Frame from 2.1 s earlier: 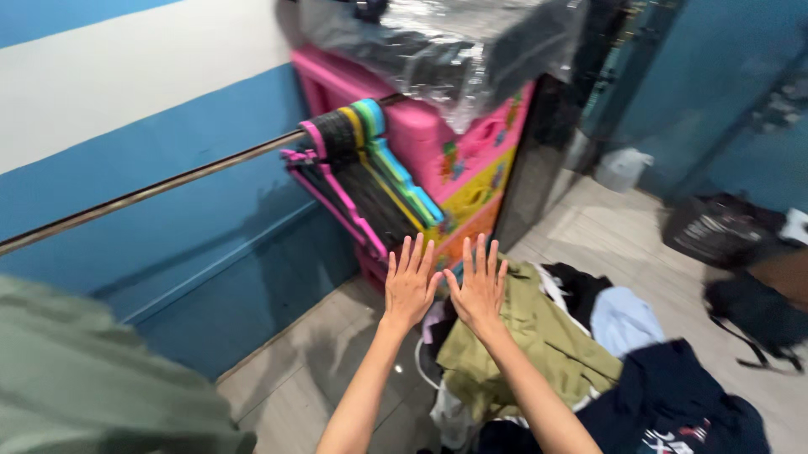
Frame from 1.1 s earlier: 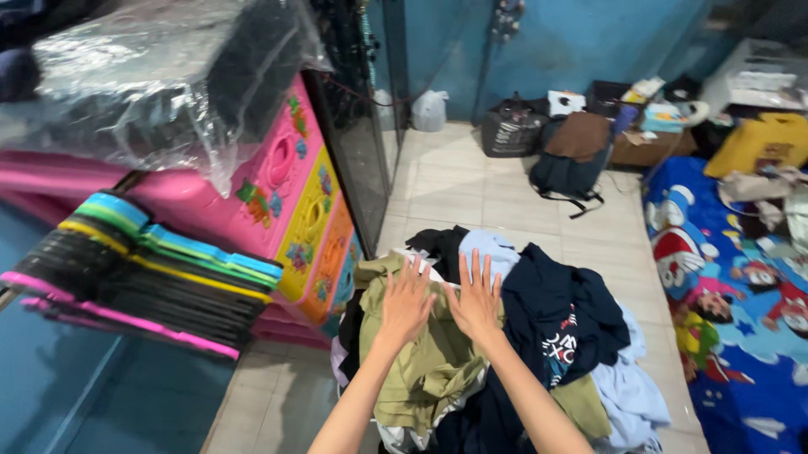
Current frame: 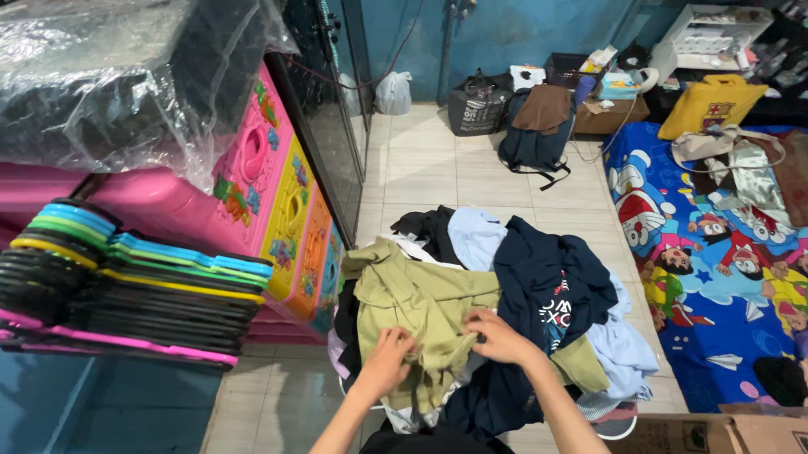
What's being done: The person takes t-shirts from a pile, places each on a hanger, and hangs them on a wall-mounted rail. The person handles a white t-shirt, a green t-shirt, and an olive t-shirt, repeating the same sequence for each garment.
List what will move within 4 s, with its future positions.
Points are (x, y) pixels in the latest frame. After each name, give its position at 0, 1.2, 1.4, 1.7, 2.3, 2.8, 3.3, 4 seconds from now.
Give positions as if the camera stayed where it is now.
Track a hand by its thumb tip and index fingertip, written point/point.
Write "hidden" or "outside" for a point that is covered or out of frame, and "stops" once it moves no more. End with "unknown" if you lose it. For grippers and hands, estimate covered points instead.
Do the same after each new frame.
olive t-shirt: (423, 315) (457, 180) (469, 234) (459, 302) (459, 311) (480, 306) (487, 324) (471, 314)
left hand: (405, 368)/(412, 346) (338, 193)/(336, 172) (397, 260)/(397, 249) (430, 393)/(422, 387) (393, 264)/(378, 259) (503, 343)/(523, 313) (450, 282)/(460, 240) (429, 212)/(467, 232)
right hand: (476, 346)/(466, 333) (566, 124)/(561, 73) (580, 176)/(564, 158) (557, 292)/(547, 297) (509, 261)/(517, 243) (466, 278)/(467, 246) (519, 287)/(498, 261) (487, 268)/(472, 252)

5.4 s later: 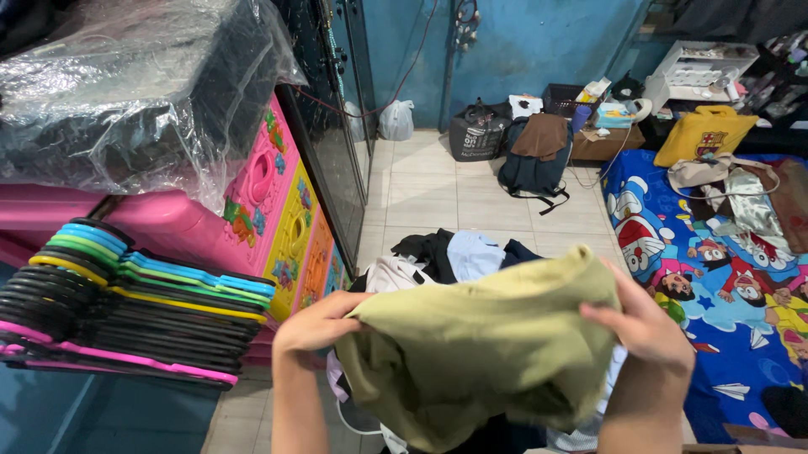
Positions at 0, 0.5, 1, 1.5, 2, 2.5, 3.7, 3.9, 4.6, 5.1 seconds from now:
olive t-shirt: (473, 347) (464, 382) (469, 356) (468, 336) (349, 385) stops
black plastic hanger: hidden hidden hidden hidden hidden hidden (78, 355) (74, 348) (142, 348) (344, 264)
left hand: (363, 332)/(389, 315) (394, 293)/(402, 266) (381, 279)/(387, 262) (394, 270)/(396, 259) (443, 295)/(429, 269) (429, 280)/(409, 251) (101, 341)/(82, 341) (105, 342)/(86, 339) (127, 364)/(86, 361) (296, 291)/(292, 275)
right hand: (585, 312)/(575, 266) (536, 293)/(527, 274) (545, 277)/(544, 273) (524, 268)/(529, 265) (518, 278)/(528, 266) (493, 260)/(509, 235) (157, 377)/(122, 354) (161, 370)/(130, 356) (237, 330)/(216, 317) (422, 260)/(410, 252)

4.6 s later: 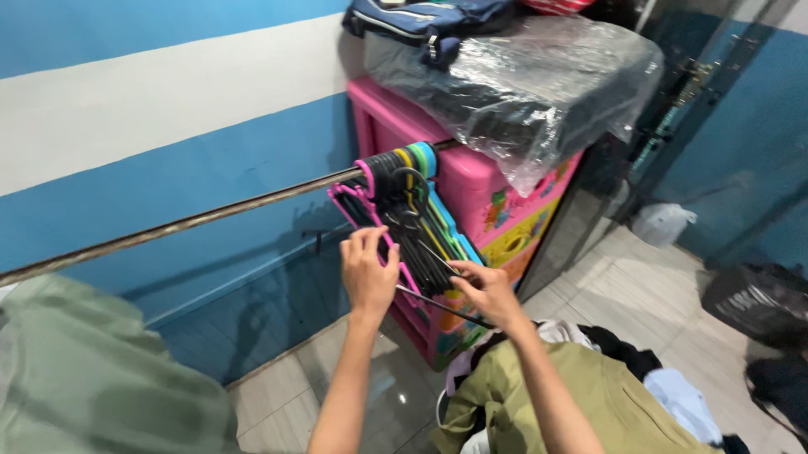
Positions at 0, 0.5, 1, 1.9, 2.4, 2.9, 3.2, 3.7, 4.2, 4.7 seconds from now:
olive t-shirt: (574, 404) (574, 404) (574, 404) (614, 452) (612, 448) (634, 447) (666, 446) (682, 443) (711, 434) outside
black plastic hanger: (407, 246) (565, 305) (647, 365) (605, 336) (621, 336) (643, 352) (673, 365) (690, 380) (680, 369) (700, 367)
left hand: (397, 248)/(386, 229) (523, 292)/(530, 280) (613, 339)/(628, 336) (571, 319)/(579, 315) (586, 313)/(595, 311) (622, 325)/(630, 323) (642, 342)/(650, 340) (650, 351)/(660, 349) (633, 350)/(644, 349) (652, 351)/(667, 344)
right hand: (455, 283)/(450, 264) (631, 362)/(623, 345) outside/(723, 452) (670, 437)/(694, 448) (685, 452)/(688, 444) outside (704, 436)/(725, 428) (704, 429)/(717, 421) (727, 426)/(743, 412) (736, 423)/(731, 412)

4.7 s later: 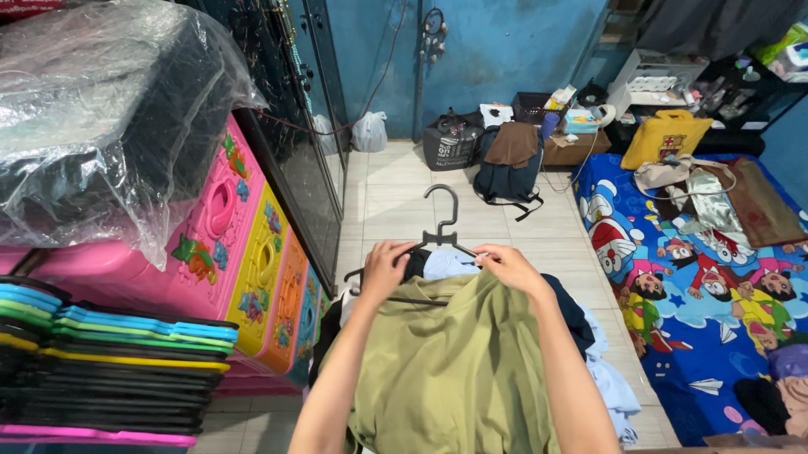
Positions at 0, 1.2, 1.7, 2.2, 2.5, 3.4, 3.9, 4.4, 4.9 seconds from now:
olive t-shirt: (452, 372) (446, 376) (437, 370) (432, 369) (435, 373) (440, 367) (436, 361) (437, 351) (414, 358)
black plastic hanger: (439, 242) (451, 251) (463, 262) (459, 265) (452, 260) (427, 245) (407, 237) (414, 224) (362, 226)
left hand: (409, 258)/(413, 244) (390, 300)/(388, 287) (351, 277)/(363, 272) (350, 271)/(361, 264) (394, 276)/(399, 260) (383, 265)/(378, 269) (365, 257)/(363, 260) (332, 286)/(309, 268) (303, 367)/(302, 353)
right hand: (479, 260)/(473, 253) (461, 260)/(452, 248) (470, 272)/(461, 265) (467, 275)/(469, 279) (460, 269)/(468, 277) (480, 267)/(478, 247) (515, 264)/(511, 252) (494, 254)/(489, 251) (449, 246)/(440, 241)

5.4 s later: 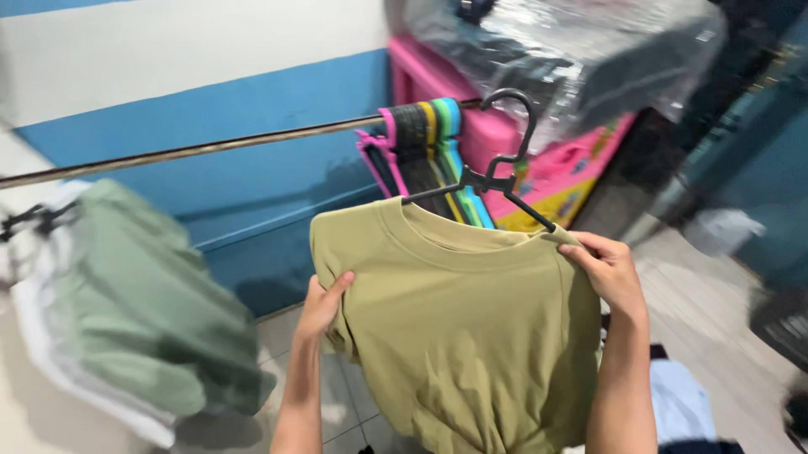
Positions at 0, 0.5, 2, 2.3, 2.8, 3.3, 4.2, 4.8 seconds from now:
olive t-shirt: (461, 328) (327, 278) (259, 279) (225, 294) (257, 293) (253, 287) (289, 276) (264, 294)
black plastic hanger: (486, 183) (310, 171) (185, 215) (206, 224) (232, 217) (236, 210) (313, 180) (251, 212)
left hand: (350, 275)/(353, 268) (198, 282)/(186, 274) (194, 204)/(194, 199) (213, 212)/(213, 206) (241, 206)/(241, 199) (245, 195)/(244, 188) (184, 258)/(177, 245) (290, 226)/(279, 213)
right hand: (566, 249)/(559, 238) (409, 207)/(403, 198) (401, 262)/(397, 262) (373, 245)/(371, 239) (341, 224)/(339, 222) (339, 233)/(355, 223) (363, 209)/(360, 202) (301, 254)/(301, 238)

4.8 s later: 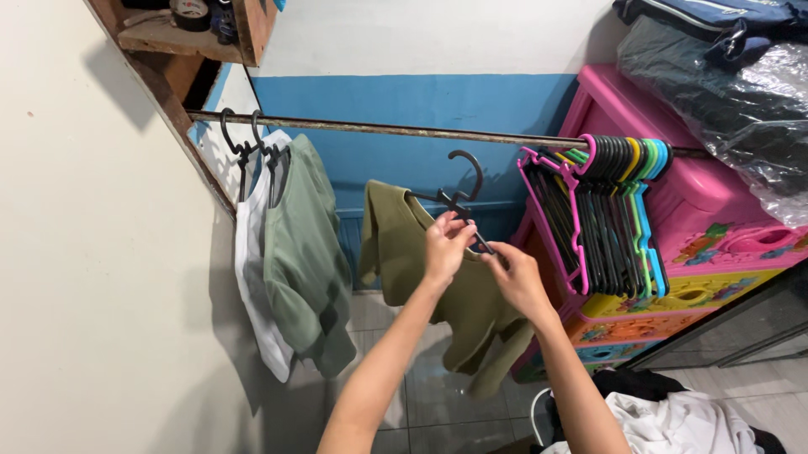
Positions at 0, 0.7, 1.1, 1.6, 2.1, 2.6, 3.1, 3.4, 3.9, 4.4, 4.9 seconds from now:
olive t-shirt: (442, 284) (397, 310) (353, 280) (332, 277) (327, 283) (327, 284) (329, 287) (329, 290) (338, 257) stops
black plastic hanger: (454, 206) (382, 191) (334, 160) (296, 153) (284, 161) (288, 159) (292, 160) (299, 161) (305, 169) (305, 169) hidden
left hand: (470, 226)/(458, 211) (387, 218)/(386, 200) (300, 204)/(289, 177) (284, 214)/(270, 186) (278, 216)/(268, 191) (276, 219)/(266, 195) (281, 221)/(271, 198) (291, 220)/(280, 196) (395, 252)/(391, 221) (523, 313)/(526, 281) (651, 403)/(666, 369)
right hand: (484, 258)/(487, 243) (393, 257)/(397, 230) (347, 217)/(354, 193) (304, 206)/(313, 185) (296, 213)/(305, 193) (296, 214)/(305, 194) (297, 216)/(308, 195) (310, 215)/(320, 195) (396, 254)/(410, 224) (532, 314)/(560, 289) (663, 410)/(709, 397)

